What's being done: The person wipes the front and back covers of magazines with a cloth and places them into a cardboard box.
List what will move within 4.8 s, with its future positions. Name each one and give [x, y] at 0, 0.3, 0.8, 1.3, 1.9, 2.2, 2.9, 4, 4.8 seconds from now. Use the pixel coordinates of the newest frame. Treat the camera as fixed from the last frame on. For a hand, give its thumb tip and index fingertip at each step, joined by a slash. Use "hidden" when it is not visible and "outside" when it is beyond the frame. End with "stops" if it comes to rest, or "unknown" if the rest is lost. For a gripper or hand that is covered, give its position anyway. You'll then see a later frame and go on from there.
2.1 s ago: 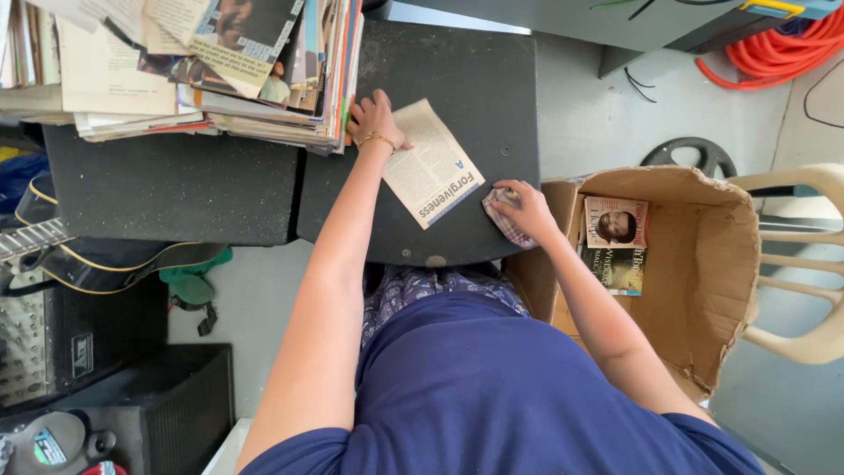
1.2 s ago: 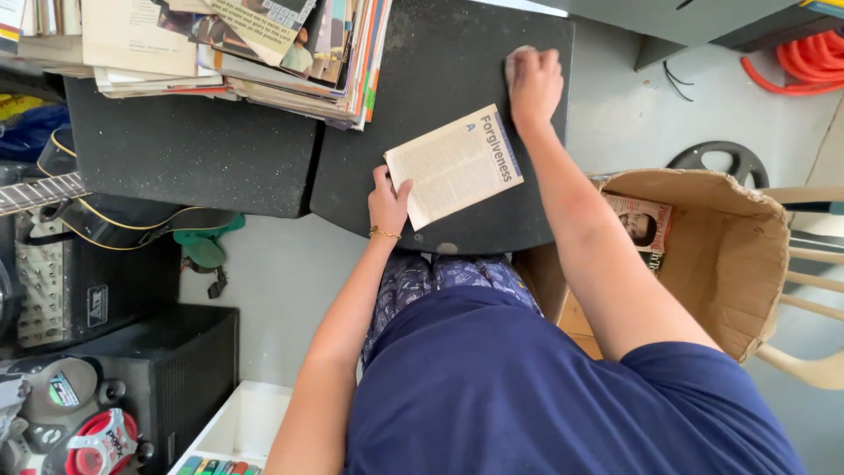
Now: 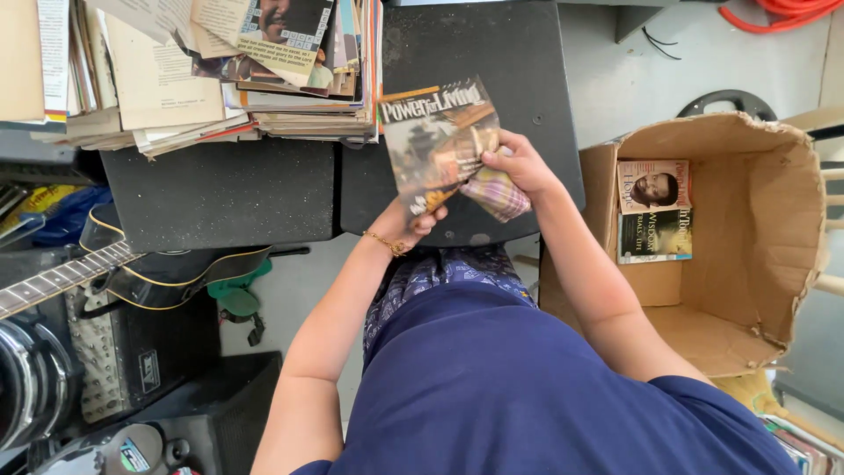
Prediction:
pink plaid cloth: [498, 195] [509, 182] [515, 206] [504, 192] [492, 175] [464, 188] [646, 277] [588, 250] [599, 272]
Shadows of Everest magazine with Forgiveness back page: [442, 142] [457, 122] [526, 129] [487, 143] [448, 135] [414, 110] [683, 212] [635, 192] [638, 193]
left hand: [427, 185]/[451, 192] [417, 141]/[423, 96] [511, 203]/[528, 142] [445, 176]/[444, 188] [399, 127]/[369, 81] [379, 98]/[325, 53] [625, 177]/[639, 164] [592, 189]/[601, 187] [589, 190]/[596, 190]
right hand: [472, 160]/[476, 149] [485, 152]/[491, 146] [504, 158]/[507, 150] [518, 141]/[520, 113] [497, 142]/[490, 135] [464, 159]/[461, 140] [667, 239]/[665, 239] [598, 232]/[605, 243] [620, 258]/[612, 278]

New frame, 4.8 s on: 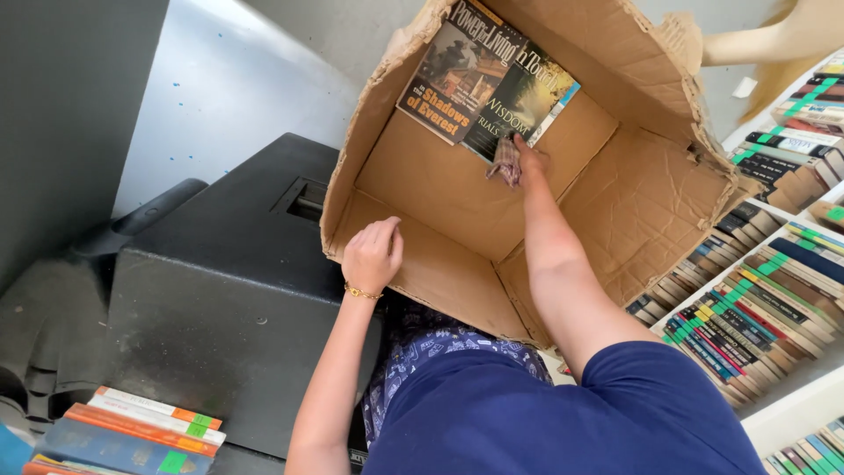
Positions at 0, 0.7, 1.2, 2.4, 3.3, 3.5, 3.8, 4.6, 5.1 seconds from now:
pink plaid cloth: [505, 161] [528, 170] [468, 158] [445, 194] [465, 195] [459, 199] [386, 284] outside outside
Shadows of Everest magazine with Forgiveness back page: [460, 73] [460, 73] [469, 66] outside stops
dark green In Touch magazine: [524, 106] [537, 116] [523, 150] stops
left hand: [392, 227]/[399, 220] [395, 225]/[401, 219] [390, 225]/[395, 218] [419, 171]/[412, 166] [457, 162]/[447, 165] [460, 186]/[451, 175] [367, 283]/[361, 251] outside outside
right hand: [512, 133]/[523, 148] [534, 146]/[550, 160] [468, 158]/[456, 124] [447, 170]/[451, 165] [444, 176]/[465, 145] [454, 181]/[466, 151] [370, 282]/[360, 257] outside outside

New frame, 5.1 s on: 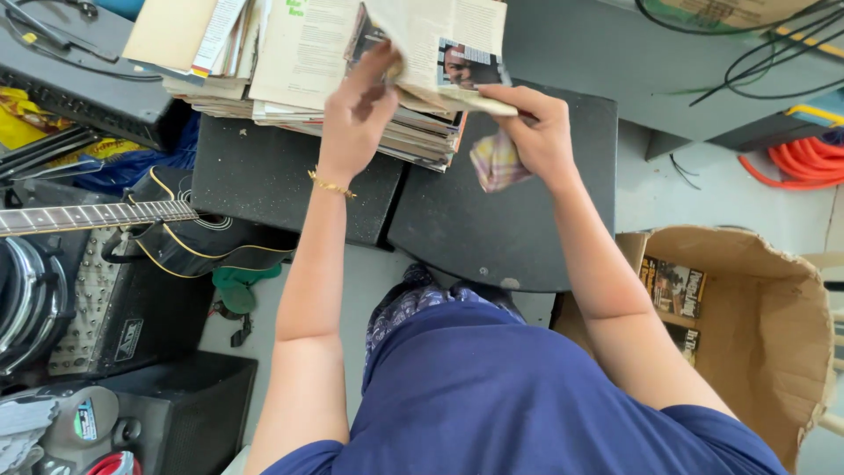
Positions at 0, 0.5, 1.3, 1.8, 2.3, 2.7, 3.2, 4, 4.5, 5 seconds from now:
pink plaid cloth: [497, 161] [598, 206] [516, 216] [496, 252] [484, 205] [518, 204] [456, 197] [496, 190] [500, 195] [500, 165]
The Puzzle Man magazine: [442, 63] [530, 98] [510, 114] [502, 151] [488, 202] [496, 213] [480, 225] [483, 213] [469, 224] [457, 213]
left hand: [398, 95]/[391, 46] [490, 143]/[484, 110] [488, 150]/[467, 126] [493, 197]/[482, 173] [455, 235]/[459, 208] [474, 247]/[467, 213] [478, 278]/[493, 255] [483, 247]/[479, 231] [471, 202]/[482, 167] [421, 211]/[414, 212]
right hand: [495, 110]/[484, 87] [619, 161]/[647, 64] [530, 174]/[523, 174] [491, 221]/[497, 214] [472, 205]/[491, 191] [496, 202]/[506, 197] [449, 195]/[454, 194] [466, 199]/[476, 199] [492, 212]/[498, 187] [466, 171]/[460, 169]

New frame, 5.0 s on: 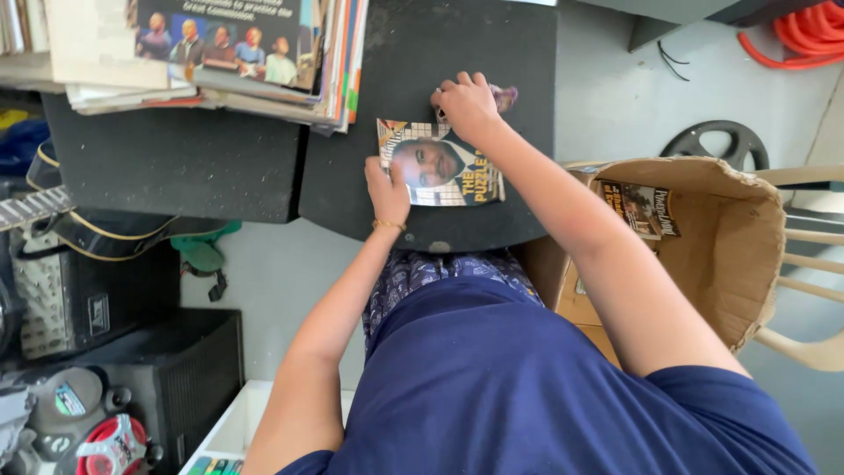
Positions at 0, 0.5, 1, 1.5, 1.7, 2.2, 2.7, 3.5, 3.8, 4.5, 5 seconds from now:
pink plaid cloth: [491, 99] [446, 150] [442, 151] [451, 150] [467, 171] [472, 125] [521, 127] [546, 169] [570, 182] [569, 161] [534, 106]
The Puzzle Man magazine: [439, 164] [462, 141] [472, 172] [444, 174] [432, 178] [414, 173] [444, 177] [486, 176] [507, 193] [514, 176] [515, 195]
left hand: [397, 164]/[389, 164] [456, 197]/[459, 170] [460, 223]/[453, 188] [438, 227]/[428, 173] [437, 229]/[436, 149] [437, 215]/[409, 144] [465, 216]/[475, 145] [503, 207]/[503, 147] [511, 189]/[478, 168] [465, 210]/[452, 180] [474, 237]/[456, 212]
right hand: [449, 108]/[442, 105] [396, 146]/[391, 137] [427, 160]/[453, 143] [444, 151]/[450, 153] [458, 169]/[466, 168] [466, 126]/[470, 116] [508, 128]/[518, 135] [532, 177]/[561, 142] [551, 184]/[566, 160] [574, 146]/[559, 142] [526, 102]/[529, 94]

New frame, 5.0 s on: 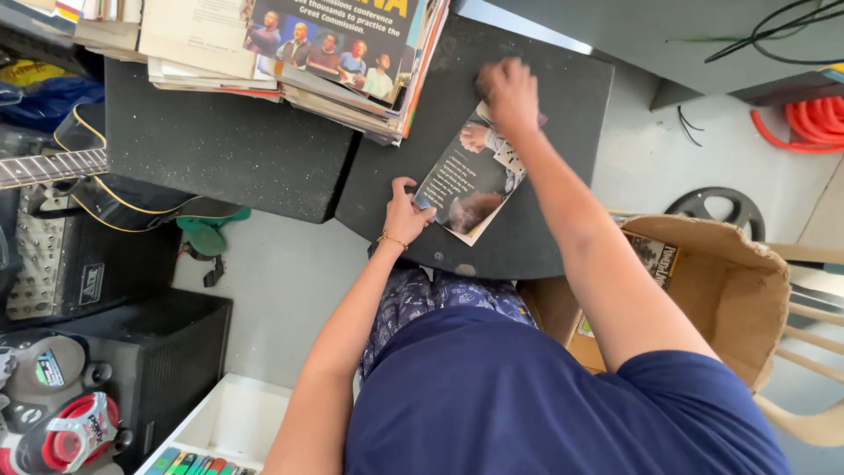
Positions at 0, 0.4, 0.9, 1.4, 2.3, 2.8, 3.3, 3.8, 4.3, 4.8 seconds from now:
pink plaid cloth: [493, 87] [465, 169] [538, 123] [560, 157] [541, 103] [562, 145] [549, 132] [542, 156] [515, 179] [525, 192]
The Puzzle Man magazine: [472, 174] [482, 158] [460, 180] [499, 163] [470, 170] [454, 158] [454, 145] [465, 144] [435, 163] [441, 139]
left hand: [430, 213]/[414, 187] [436, 202]/[419, 180] [473, 186]/[479, 149] [478, 171]/[455, 138] [447, 197]/[459, 168] [439, 193]/[443, 162] [465, 193]/[475, 160] [475, 179]/[502, 155] [445, 203]/[445, 191] [453, 169]/[470, 162]
right hand: [487, 83]/[489, 74] [457, 169]/[458, 165] [532, 110]/[541, 101] [551, 147]/[560, 138] [540, 96]/[551, 94] [551, 136]/[565, 133] [546, 111]/[559, 109] [532, 136]/[540, 129] [502, 156]/[506, 150] [524, 153]/[525, 168]

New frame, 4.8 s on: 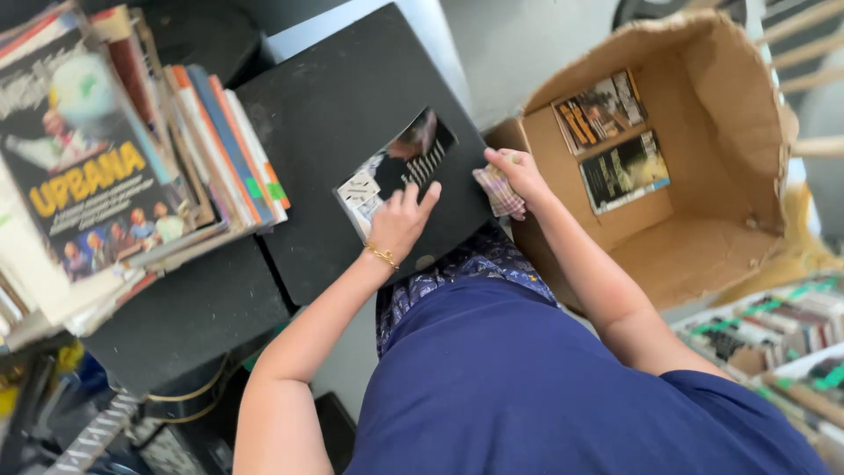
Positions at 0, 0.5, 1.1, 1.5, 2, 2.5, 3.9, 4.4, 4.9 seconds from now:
pink plaid cloth: [498, 191] [650, 242] [634, 195] [632, 186] [631, 195] [639, 187] [491, 55] [534, 118] [563, 75]
The Puzzle Man magazine: [397, 173] [679, 153] [658, 139] [642, 140] [649, 143] [653, 136] [770, 173] stops
Urbana magazine: [82, 165] hidden hidden hidden hidden hidden outside [426, 18] [474, 103]
left hand: [420, 195]/[434, 184] [680, 148]/[701, 128] [621, 147]/[638, 129] [589, 164]/[604, 150] [591, 163]/[609, 143] [586, 175]/[602, 146] [447, 75]/[454, 84] [475, 106]/[478, 124] [477, 157]/[477, 165]
right hand: [485, 154]/[491, 167] [650, 209]/[638, 197] [644, 170]/[648, 177] [640, 164]/[640, 174] [635, 173]/[638, 177] [644, 165]/[648, 173] [449, 14]/[494, 27] [511, 100]/[526, 99] [563, 55]/[569, 52]

